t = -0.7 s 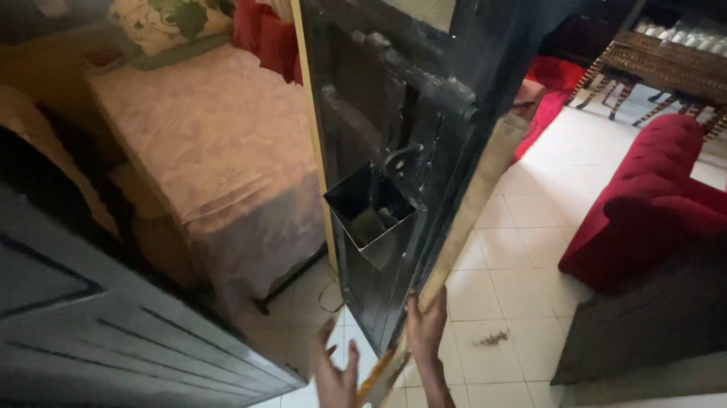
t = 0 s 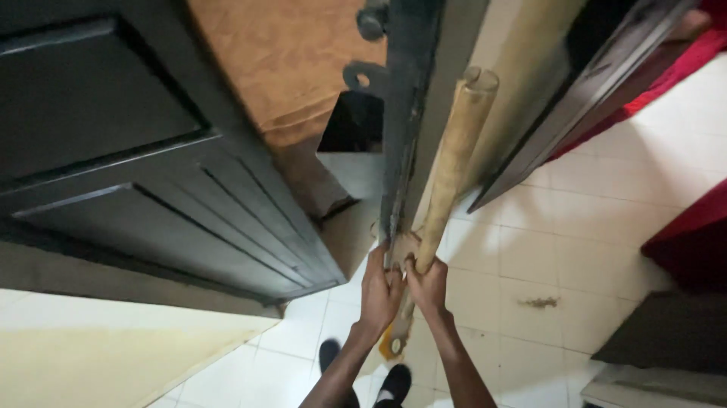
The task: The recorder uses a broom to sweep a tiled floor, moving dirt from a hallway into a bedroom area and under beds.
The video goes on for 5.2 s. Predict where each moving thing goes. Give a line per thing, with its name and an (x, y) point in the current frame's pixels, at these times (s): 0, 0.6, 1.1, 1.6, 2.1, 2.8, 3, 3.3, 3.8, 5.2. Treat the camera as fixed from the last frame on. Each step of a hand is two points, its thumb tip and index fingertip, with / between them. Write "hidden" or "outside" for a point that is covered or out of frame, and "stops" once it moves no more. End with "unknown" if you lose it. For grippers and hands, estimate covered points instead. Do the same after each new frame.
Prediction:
wooden broom with orange bristles: (427, 252) (360, 227) (354, 256) (327, 287) (385, 324) (406, 366) (395, 383) (415, 358) (328, 356) (454, 315)
black door leaf with metal lock box: (403, 136) (345, 122) (350, 206) stops
left hand: (395, 270)/(384, 241) (326, 214)/(325, 210) (324, 213)/(329, 222) (256, 252)/(257, 280) (306, 328)/(308, 354) outside unknown
right hand: (409, 256)/(414, 242) (347, 227)/(348, 205) (347, 261)/(353, 256) (325, 295)/(333, 301) (381, 321)/(386, 322) (373, 381)/(378, 384) (387, 378)/(391, 377) (415, 351)/(415, 352) (309, 367)/(313, 370) (443, 317)/(445, 320)

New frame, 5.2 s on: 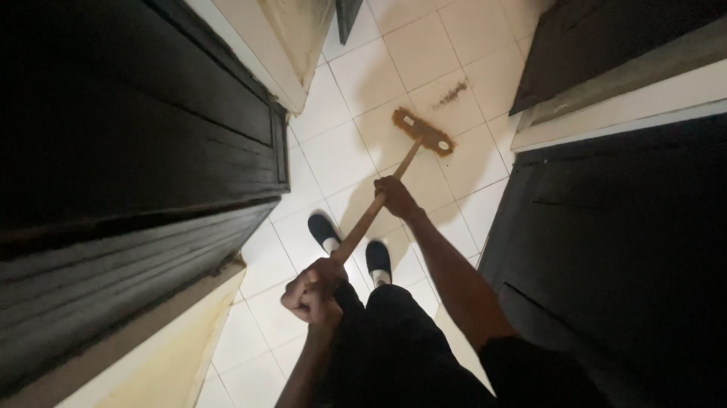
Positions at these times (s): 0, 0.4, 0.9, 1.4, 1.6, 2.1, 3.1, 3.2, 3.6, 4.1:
wooden broom with orange bristles: (378, 202) (301, 165) (264, 107) (318, 9) outside (446, 51) outside outside (471, 6) (448, 49)
left hand: (310, 279)/(325, 287) (188, 198)/(215, 235) (161, 135)/(182, 156) outside outside outside outside outside outside outside
right hand: (374, 194)/(377, 196) (312, 169)/(313, 169) (270, 119)/(273, 116) (320, 48)/(324, 47) (349, 28)/(353, 28) (410, 93)/(417, 100) outside outside (432, 57)/(435, 59) (408, 87)/(414, 91)

